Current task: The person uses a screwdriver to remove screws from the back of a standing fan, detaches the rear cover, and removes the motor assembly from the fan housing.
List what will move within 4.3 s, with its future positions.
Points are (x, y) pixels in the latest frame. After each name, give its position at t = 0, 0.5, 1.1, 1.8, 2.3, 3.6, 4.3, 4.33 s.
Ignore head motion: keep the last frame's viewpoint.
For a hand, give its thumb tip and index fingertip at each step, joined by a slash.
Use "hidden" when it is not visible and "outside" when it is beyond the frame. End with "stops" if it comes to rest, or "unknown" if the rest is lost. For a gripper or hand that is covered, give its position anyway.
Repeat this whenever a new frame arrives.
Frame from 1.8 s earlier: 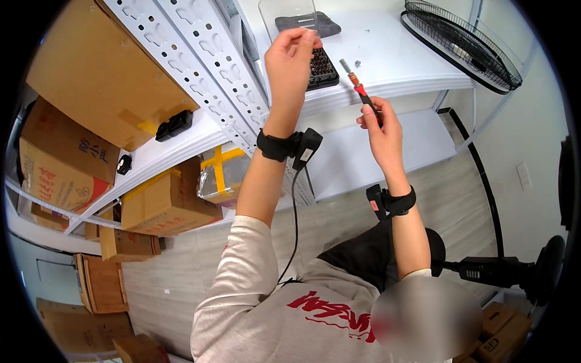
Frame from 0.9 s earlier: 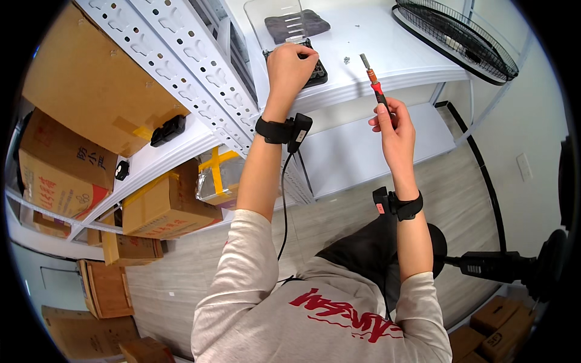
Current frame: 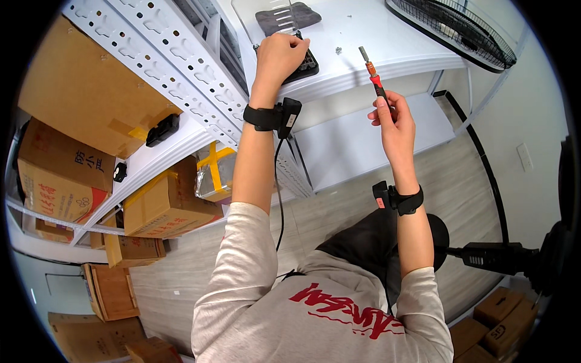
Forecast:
red and black screwdriver: (376, 82) (377, 83) (378, 85) (463, 136) (510, 248) (505, 327) (508, 323) (508, 323)
small metal screwdriver bit: hidden hidden hidden (461, 93) (533, 217) hidden hidden hidden
left hand: (307, 42)/(301, 48) (294, 35)/(292, 41) (288, 43)/(285, 42) (460, 74)/(458, 75) (542, 210)/(540, 207) (513, 269)/(524, 244) (510, 266)/(516, 255) (510, 268)/(516, 258)

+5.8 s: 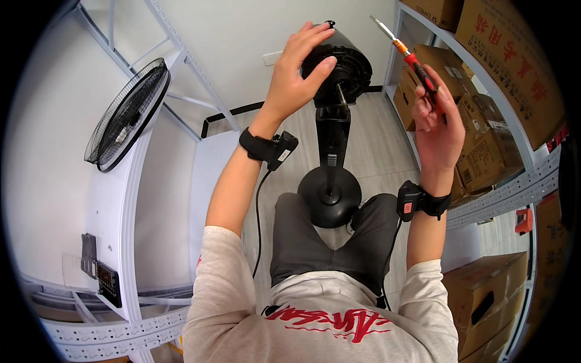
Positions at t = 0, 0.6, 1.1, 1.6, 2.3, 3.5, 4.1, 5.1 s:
red and black screwdriver: (414, 64) (417, 30) (383, 13) (368, 12) (371, 24) (379, 97) (374, 98) (393, 111)
small metal screwdriver bit: (374, 19) (368, 43) (350, 43) (344, 41) (327, 40) (350, 52) (350, 58) (346, 76)
left hand: (330, 61)/(331, 33) (323, 62)/(331, 37) (328, 59)/(335, 43) (327, 59)/(336, 45) (328, 56)/(337, 45) (332, 55)/(337, 43) (338, 63)/(337, 46) (303, 57)/(326, 35)
right hand: (442, 91)/(423, 68) outside/(442, 9) outside outside outside/(386, 20) (381, 118)/(395, 123) (372, 120)/(381, 123) (441, 155)/(405, 132)

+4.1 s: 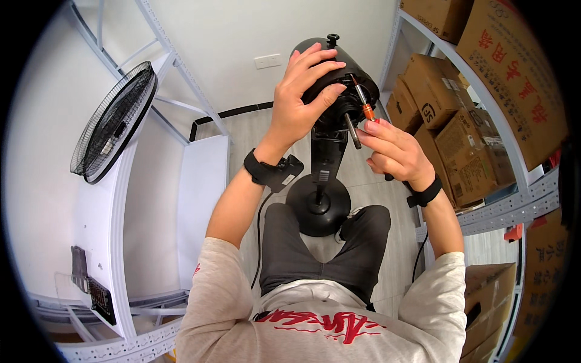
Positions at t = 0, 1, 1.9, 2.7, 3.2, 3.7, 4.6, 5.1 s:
red and black screwdriver: (375, 125) (400, 155) (402, 192) (414, 191) (405, 184) (411, 182) (378, 196) (393, 183)
black standing fan: (330, 136) (321, 141) (329, 136) (315, 135) (282, 128) (295, 134) (295, 140) (303, 124)
small metal screwdriver bit: (353, 79) (351, 110) (367, 141) (384, 146) (374, 148) (382, 148) (355, 175) (359, 159)
left hand: (341, 87)/(341, 66) (302, 80)/(329, 53) (324, 151)/(308, 98) (315, 134)/(319, 109) (288, 115)/(285, 103) (299, 117)/(288, 105) (277, 138)/(259, 126) (311, 128)/(303, 105)
right hand: (371, 148)/(381, 154) (444, 214)/(409, 175) (430, 256)/(408, 208) (445, 234)/(420, 206) (429, 200)/(409, 195) (430, 195)/(411, 190) (364, 213)/(375, 184) (415, 190)/(398, 179)

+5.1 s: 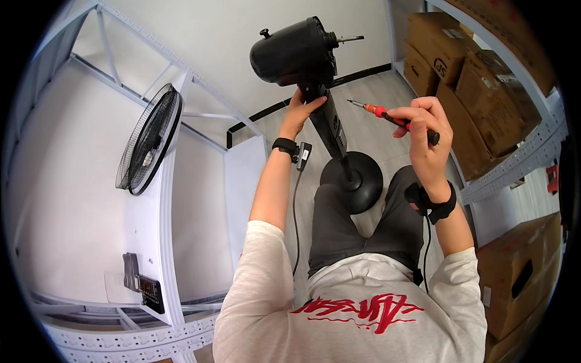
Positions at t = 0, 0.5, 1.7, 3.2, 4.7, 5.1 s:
red and black screwdriver: (389, 115) (402, 94) (374, 91) (357, 94) (353, 83) (362, 71)
small metal screwdriver bit: (350, 102) (365, 71) (337, 65) (325, 68) stops
left hand: (325, 102)/(314, 85) (329, 110)/(318, 96) (306, 41)/(279, 26) (309, 41)/(289, 27) (310, 49)/(284, 33) (309, 50)/(284, 30)
right hand: (409, 114)/(395, 112) (414, 100)/(407, 94) (382, 104)/(377, 90) (365, 110)/(364, 92) (366, 97)/(361, 83) (374, 80)/(365, 68)

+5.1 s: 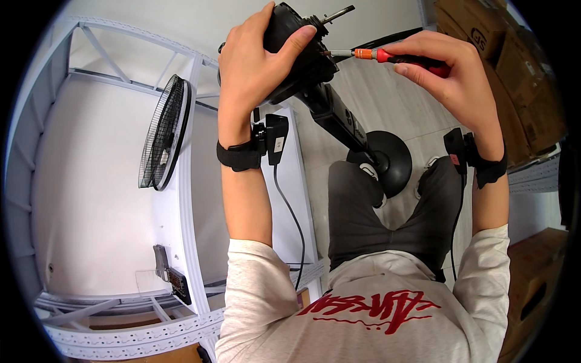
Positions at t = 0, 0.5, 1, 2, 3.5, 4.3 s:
red and black screwdriver: (386, 56) (382, 44) (380, 40) (364, 41) (382, 105) (380, 104)
small metal screwdriver bit: (326, 54) (327, 54) (327, 54) (325, 58) (346, 73) (343, 72)
right hand: (403, 70)/(390, 51) (397, 53)/(385, 40) (394, 47)/(380, 36) (374, 46)/(359, 37) (386, 121)/(388, 102) (385, 120)/(387, 101)

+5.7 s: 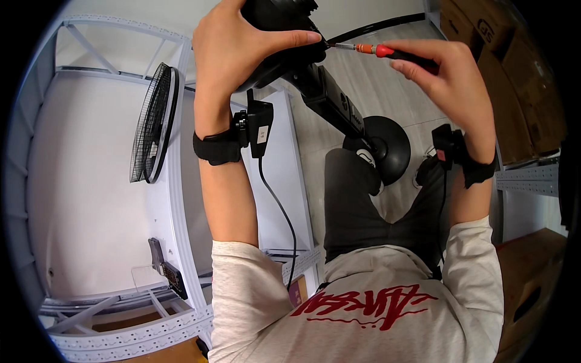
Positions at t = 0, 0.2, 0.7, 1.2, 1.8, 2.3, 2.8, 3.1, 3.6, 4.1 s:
red and black screwdriver: (386, 52) (385, 42) (375, 28) (364, 33) (385, 74) (381, 82) (356, 85) (379, 55) (374, 28) (356, 18)
black standing fan: (316, 89) (317, 87) (321, 83) (324, 86) (322, 88) (318, 90) (316, 87) (311, 87) (321, 77) (324, 77)
right hand: (398, 66)/(388, 41) (395, 53)/(383, 38) (387, 36)/(372, 27) (375, 40)/(357, 31) (394, 86)/(389, 68) (387, 92)/(386, 76) (357, 103)/(364, 81) (388, 61)/(380, 48) (380, 29)/(371, 26) (362, 16)/(353, 17)

